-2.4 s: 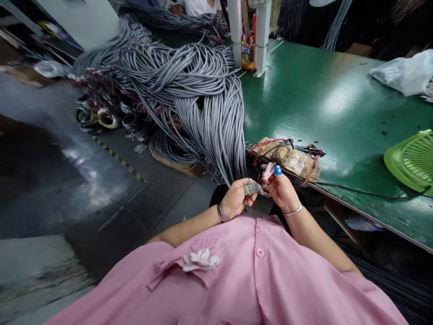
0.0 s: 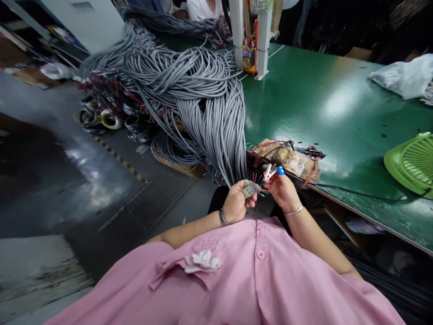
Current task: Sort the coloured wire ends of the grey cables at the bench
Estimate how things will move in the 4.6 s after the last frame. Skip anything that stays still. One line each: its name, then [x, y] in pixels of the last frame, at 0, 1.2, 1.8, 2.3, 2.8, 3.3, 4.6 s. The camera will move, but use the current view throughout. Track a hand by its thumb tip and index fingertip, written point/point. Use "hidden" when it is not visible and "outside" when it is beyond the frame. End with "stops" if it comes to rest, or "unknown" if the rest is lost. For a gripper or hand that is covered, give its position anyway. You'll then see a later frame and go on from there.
grey cable bunch with coloured wire ends: [255, 189] [255, 188] [258, 187] [257, 188] [254, 194] [256, 202] [253, 192]
left hand: [256, 186]/[254, 191] [256, 187]/[254, 191] [258, 184]/[257, 189] [259, 185]/[256, 191] [257, 193]/[253, 198] [263, 205]/[259, 207] [257, 189]/[254, 195]
right hand: [277, 169]/[269, 172] [275, 170]/[267, 171] [278, 169]/[269, 175] [275, 167]/[267, 171] [274, 181]/[264, 190] [258, 194]/[259, 197] [280, 171]/[269, 177]

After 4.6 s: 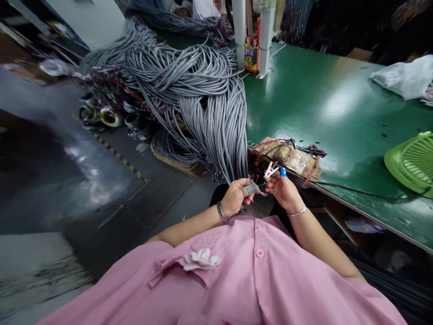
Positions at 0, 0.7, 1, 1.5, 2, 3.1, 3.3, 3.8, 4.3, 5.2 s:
left hand: [258, 186]/[255, 193] [264, 184]/[260, 190] [258, 186]/[258, 191] [263, 180]/[259, 187] [261, 182]/[257, 189] [265, 195]/[261, 199] [261, 190]/[259, 196] [258, 186]/[256, 193] stops
right hand: [281, 169]/[270, 175] [278, 163]/[267, 170] [282, 163]/[267, 169] [279, 166]/[268, 170] [280, 162]/[270, 168] [265, 187]/[265, 188] [265, 185]/[266, 187] [261, 184]/[262, 184] [261, 183]/[264, 186] [260, 184]/[263, 188]

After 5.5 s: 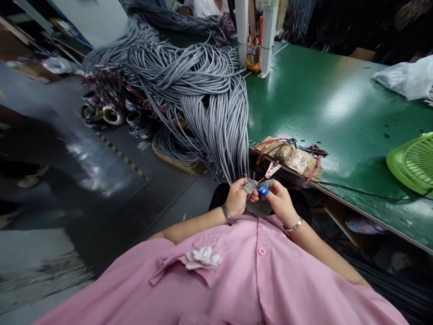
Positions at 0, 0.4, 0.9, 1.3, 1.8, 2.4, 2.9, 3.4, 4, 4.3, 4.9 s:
grey cable bunch with coloured wire ends: [252, 185] [253, 184] [252, 184] [253, 185] [257, 180] [259, 181] [259, 183] [259, 192] [258, 190] [258, 196] [256, 189]
left hand: [256, 183]/[255, 188] [255, 182]/[254, 187] [255, 182]/[254, 187] [256, 182]/[253, 187] [260, 177]/[259, 183] [264, 179]/[259, 185] [263, 181]/[259, 187] [264, 194]/[260, 197] [263, 188]/[261, 195] [265, 200]/[262, 204] [261, 189]/[262, 198]
right hand: [261, 189]/[263, 188] [268, 184]/[265, 183] [263, 189]/[264, 187] [284, 174]/[272, 178] [281, 163]/[272, 171] [279, 160]/[271, 166] [286, 163]/[269, 169] [265, 188]/[265, 189] [265, 190]/[267, 191] [261, 190]/[264, 194] [261, 185]/[259, 185]

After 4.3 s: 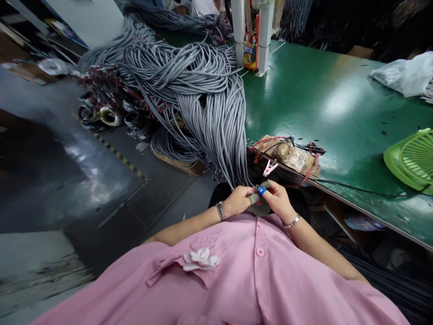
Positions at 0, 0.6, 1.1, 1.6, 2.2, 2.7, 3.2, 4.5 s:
grey cable bunch with coloured wire ends: [256, 195] [254, 188] [254, 188] [252, 186] [258, 182] [257, 185] [256, 181] [259, 194]
left hand: [263, 198]/[260, 203] [259, 187]/[260, 197] [259, 186]/[259, 194] [256, 183]/[256, 190] [264, 181]/[262, 187] [262, 183]/[261, 190] [261, 177]/[260, 184] [269, 196]/[263, 202]
right hand: [259, 188]/[262, 192] [259, 184]/[257, 183] [262, 182]/[263, 185] [267, 182]/[269, 184] [279, 160]/[267, 168] [285, 160]/[265, 168] [275, 162]/[267, 167] [264, 186]/[263, 188]

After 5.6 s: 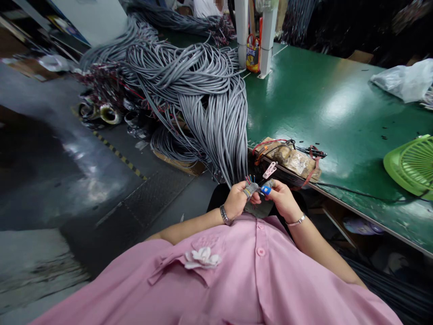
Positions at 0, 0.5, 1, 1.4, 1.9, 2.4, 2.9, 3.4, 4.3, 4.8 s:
grey cable bunch with coloured wire ends: [254, 187] [257, 186] [260, 183] [258, 188] [257, 185] [260, 183] [255, 184] [260, 178] [251, 184] [244, 188]
left hand: [257, 185]/[257, 192] [261, 184]/[262, 192] [264, 183]/[263, 189] [262, 186]/[262, 193] [263, 182]/[259, 190] [262, 184]/[258, 189] [258, 183]/[256, 183] [264, 179]/[259, 179] [258, 181]/[254, 184] [251, 178]/[251, 184]
right hand: [262, 189]/[266, 191] [273, 171]/[267, 178] [277, 165]/[269, 171] [285, 164]/[269, 172] [283, 167]/[272, 173] [278, 162]/[269, 167] [280, 166]/[269, 169] [279, 165]/[268, 170] [282, 170]/[269, 176] [243, 207]/[241, 201]

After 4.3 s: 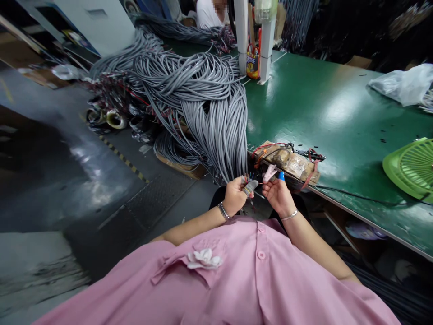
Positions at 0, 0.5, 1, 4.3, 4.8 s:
left hand: [256, 184]/[253, 187] [250, 181]/[250, 187] [249, 181]/[253, 181] [50, 117]/[79, 126] unknown
right hand: [280, 173]/[268, 178] [242, 210]/[240, 203] [240, 207]/[241, 209] [233, 104]/[229, 101] [86, 77]/[77, 80]

